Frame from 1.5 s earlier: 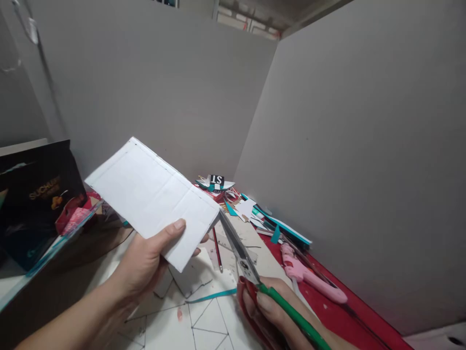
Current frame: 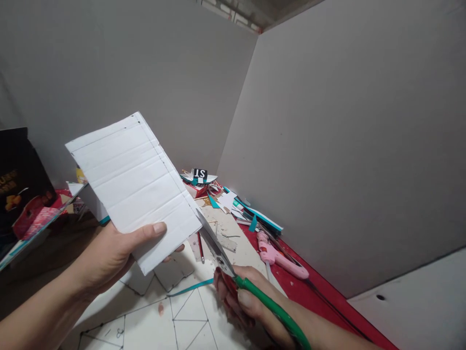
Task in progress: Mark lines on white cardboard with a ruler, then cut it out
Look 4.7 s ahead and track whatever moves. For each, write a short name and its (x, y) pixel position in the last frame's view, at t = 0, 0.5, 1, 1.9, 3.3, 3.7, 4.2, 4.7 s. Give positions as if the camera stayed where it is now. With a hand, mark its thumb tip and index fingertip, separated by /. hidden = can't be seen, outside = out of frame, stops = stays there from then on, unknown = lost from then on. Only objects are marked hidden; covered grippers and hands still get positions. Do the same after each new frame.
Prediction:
white cardboard rectangle: (135, 190) (139, 192) (140, 196) (141, 196) (148, 202) (147, 210) (151, 214) (155, 221)
left hand: (168, 223)/(166, 196) (169, 224)/(168, 200) (171, 222)/(171, 197) (169, 224)/(169, 198) (169, 224)/(170, 204) (161, 211)/(157, 192) (165, 213)/(160, 194) (168, 218)/(161, 198)
right hand: (240, 293)/(231, 305) (232, 290)/(235, 305) (227, 283)/(232, 301) (228, 283)/(239, 303) (221, 278)/(237, 300) (223, 287)/(233, 303) (221, 283)/(238, 308) (220, 281)/(232, 311)

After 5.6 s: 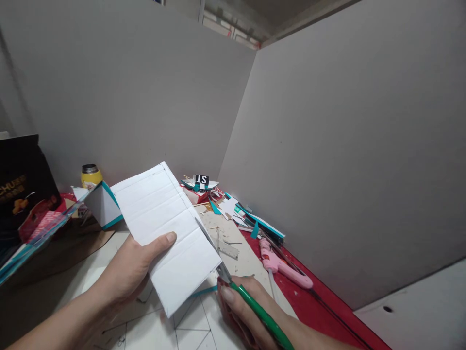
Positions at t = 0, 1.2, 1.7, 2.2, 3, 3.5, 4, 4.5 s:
white cardboard rectangle: (166, 235) (171, 244) (174, 250) (175, 251) (179, 258) (181, 258) (184, 263) (185, 264)
scissors with green and red handles: (225, 274) (229, 280) (233, 282) (235, 284) (242, 289) (244, 292) (243, 287) (243, 286)
right hand: (222, 288)/(235, 319) (225, 290)/(237, 319) (226, 288)/(237, 309) (224, 288)/(235, 310) (218, 293)/(234, 311) (216, 293)/(227, 312) (216, 292)/(233, 317) (218, 297)/(227, 311)

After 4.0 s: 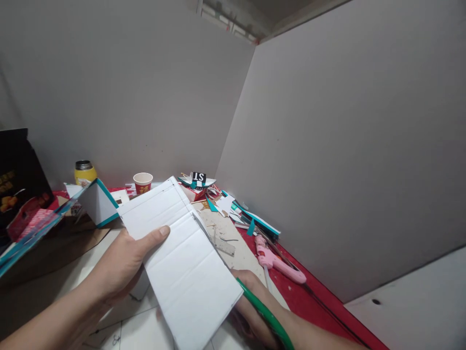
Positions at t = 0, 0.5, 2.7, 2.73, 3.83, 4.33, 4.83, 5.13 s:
white cardboard rectangle: (180, 261) (181, 261) (195, 272) (195, 272) (200, 277) (203, 282) (200, 285) (199, 286)
scissors with green and red handles: (240, 284) (239, 282) (238, 278) (238, 278) (256, 301) (243, 282) (238, 276) (236, 273)
left hand: (172, 223)/(166, 203) (171, 222)/(168, 205) (174, 226)/(178, 213) (174, 225)/(178, 213) (179, 228)/(184, 227) (180, 231)/(185, 232) (184, 238)/(181, 238) (185, 237)/(181, 237)
right hand: (212, 289)/(229, 313) (214, 294)/(223, 308) (207, 299)/(209, 304) (207, 299)/(209, 304) (213, 305)/(218, 304) (210, 306)/(213, 302) (210, 300)/(210, 294) (208, 297)/(214, 296)

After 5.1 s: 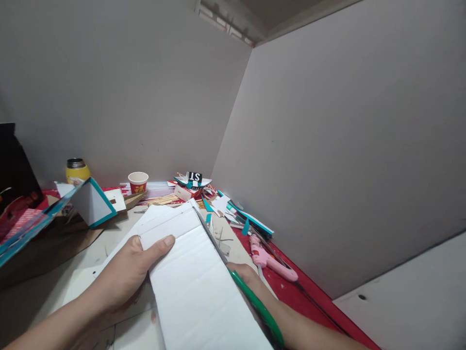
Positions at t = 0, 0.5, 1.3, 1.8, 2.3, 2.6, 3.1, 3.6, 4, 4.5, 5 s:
white cardboard rectangle: (197, 288) (198, 290) (198, 290) (184, 290) (162, 295) (118, 294) (105, 300) (104, 302) stops
scissors with green and red handles: (232, 273) (229, 268) (227, 265) (230, 246) (228, 248) (226, 261) (223, 279) (221, 284) stops
left hand: (182, 239)/(177, 238) (182, 239)/(174, 249) (186, 240)/(173, 249) (182, 240)/(180, 238) (179, 244)/(179, 236) (158, 249)/(155, 245) (148, 258)/(157, 241) (149, 254)/(153, 242) (147, 255)/(153, 234) (148, 258)/(159, 219) (147, 258)/(154, 217)
right hand: (205, 299)/(211, 297) (205, 293)/(221, 299) (205, 279)/(207, 291) (223, 250)/(237, 286) (222, 256)/(234, 273) (230, 282)/(231, 289) (227, 310)/(232, 305) (223, 310)/(231, 307) (231, 314)/(231, 312) (237, 317)/(233, 312) (234, 317)/(235, 312)

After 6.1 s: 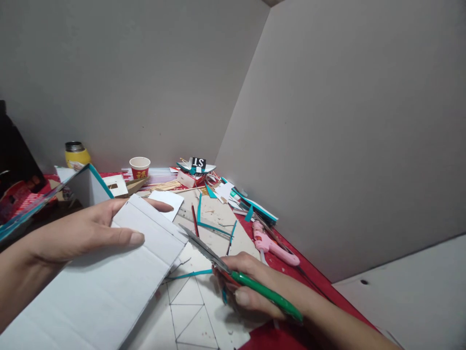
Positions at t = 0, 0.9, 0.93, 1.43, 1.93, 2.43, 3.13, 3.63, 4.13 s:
white cardboard rectangle: (100, 282) (103, 286) (106, 287) (124, 260) (153, 288) (204, 284) (203, 285) (197, 296) (189, 293)
scissors with green and red handles: (225, 269) (224, 256) (223, 252) (220, 240) (289, 275) stops
left hand: (146, 239)/(157, 203) (149, 234)/(160, 213) (150, 231)/(158, 215) (125, 175)/(141, 181) unknown
right hand: (236, 299)/(238, 294) (222, 280)/(232, 281) (220, 275)/(231, 276) (230, 249)/(227, 239) (175, 275)/(168, 271) (217, 277)/(197, 237) (216, 279)/(201, 216) (208, 272)/(190, 224) (215, 306)/(181, 231)

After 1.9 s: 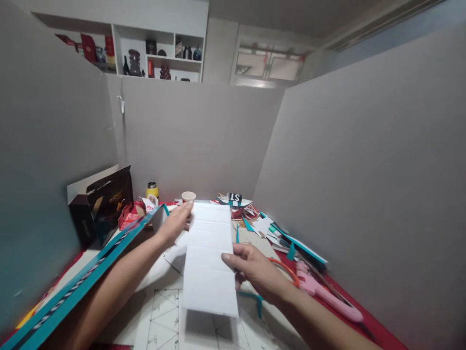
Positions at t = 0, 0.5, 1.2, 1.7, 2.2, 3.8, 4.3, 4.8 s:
white cardboard rectangle: (210, 255) (232, 261) (232, 261) (230, 274) (224, 265) (230, 313) stops
teal and white shoebox cardboard with black stripe: (87, 277) (87, 228) (73, 259) (29, 293) (77, 265) (125, 256) (152, 278) (178, 301)
right hand: (220, 259)/(215, 264) (245, 270)/(234, 248) (244, 269)/(237, 236) (240, 269)/(230, 242) (244, 284)/(223, 242) (156, 242)/(149, 241) unknown

